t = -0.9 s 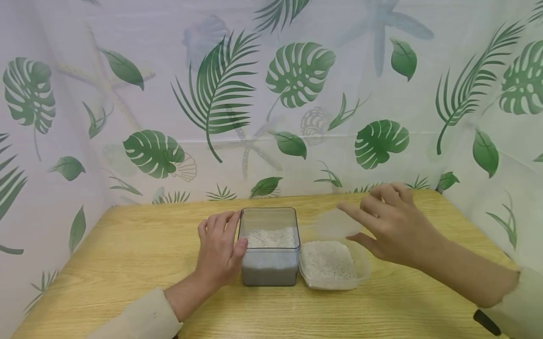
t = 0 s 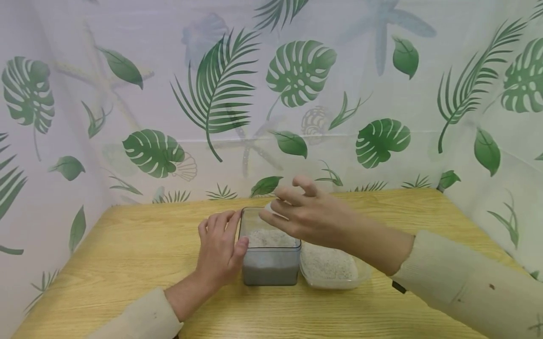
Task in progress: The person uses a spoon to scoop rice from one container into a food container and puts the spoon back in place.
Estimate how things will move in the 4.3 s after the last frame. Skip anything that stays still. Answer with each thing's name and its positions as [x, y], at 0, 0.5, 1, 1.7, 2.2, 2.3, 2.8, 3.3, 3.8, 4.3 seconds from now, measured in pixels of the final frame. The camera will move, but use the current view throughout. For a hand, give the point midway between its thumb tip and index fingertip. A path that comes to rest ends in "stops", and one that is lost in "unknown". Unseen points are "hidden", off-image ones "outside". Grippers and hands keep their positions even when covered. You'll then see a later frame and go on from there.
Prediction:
translucent plastic rice scoop: [270, 216] [265, 237] [269, 238] [270, 239] [268, 236] [268, 236] [267, 234] [267, 230] [269, 228] [272, 224]
right hand: [283, 206] [276, 218] [280, 221] [281, 228] [276, 230] [275, 230] [273, 228] [275, 222] [280, 219] [288, 215]

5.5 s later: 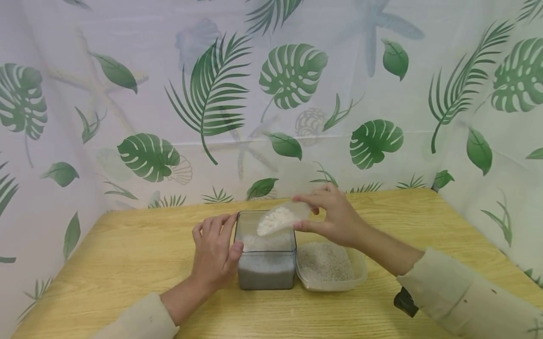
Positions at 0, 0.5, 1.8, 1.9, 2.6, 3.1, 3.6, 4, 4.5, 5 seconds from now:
translucent plastic rice scoop: [283, 218] [295, 211] [362, 243] [361, 245] [358, 247] [348, 224] [310, 201] [281, 213] [264, 230] [262, 237]
right hand: [299, 209] [311, 204] [367, 232] [368, 234] [365, 235] [348, 216] [319, 196] [294, 208] [276, 222] [271, 233]

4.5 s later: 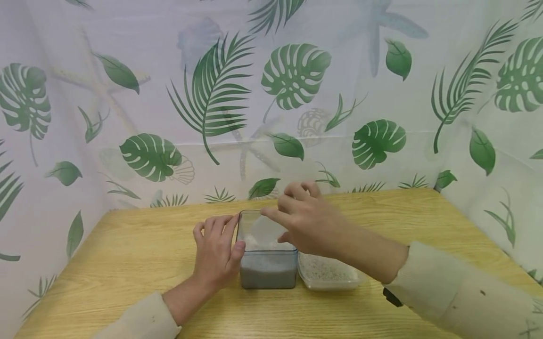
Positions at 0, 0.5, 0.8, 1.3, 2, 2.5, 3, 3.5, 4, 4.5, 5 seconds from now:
translucent plastic rice scoop: [267, 231] [266, 238] [266, 240] [265, 241] [266, 237] [266, 235] [268, 232] [271, 228] [292, 212] [329, 205] [342, 220]
right hand: [280, 222] [275, 234] [276, 235] [274, 235] [277, 228] [279, 225] [284, 223] [290, 219] [311, 207] [343, 201] [352, 216]

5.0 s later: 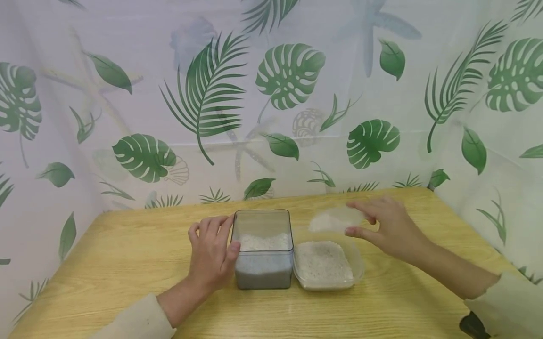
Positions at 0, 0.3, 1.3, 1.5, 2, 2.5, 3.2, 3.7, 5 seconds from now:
translucent plastic rice scoop: [337, 219] [334, 231] [318, 201] [302, 198] [277, 215] [266, 232] [260, 241] [258, 239] [262, 231]
right hand: [347, 215] [346, 224] [329, 197] [315, 194] [291, 210] [281, 222] [274, 234] [269, 236] [272, 222]

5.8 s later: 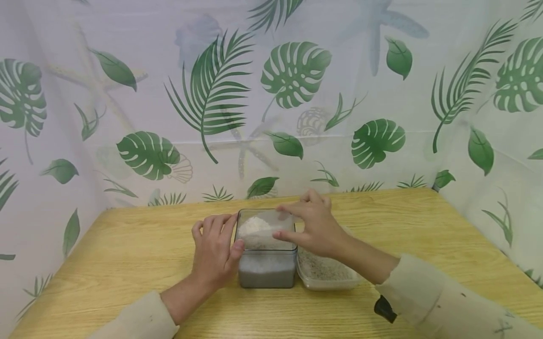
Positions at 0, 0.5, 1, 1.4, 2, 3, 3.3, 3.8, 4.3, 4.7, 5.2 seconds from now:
translucent plastic rice scoop: [266, 226] [273, 219] [305, 206] [348, 213] [375, 247] [357, 235] [328, 213] [278, 216] [262, 231] [262, 242] [266, 242]
right hand: [283, 218] [291, 213] [322, 204] [359, 211] [383, 238] [362, 229] [340, 210] [294, 207] [273, 214] [277, 224] [279, 229]

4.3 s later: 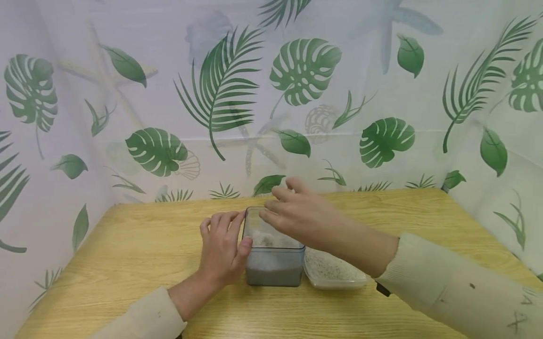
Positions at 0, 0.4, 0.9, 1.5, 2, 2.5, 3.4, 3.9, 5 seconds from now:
translucent plastic rice scoop: [271, 228] [271, 240] [276, 239] [279, 239] [275, 239] [273, 236] [274, 227] [277, 222] [314, 220]
right hand: [283, 211] [286, 222] [289, 226] [294, 235] [285, 235] [283, 231] [290, 219] [296, 215] [334, 216]

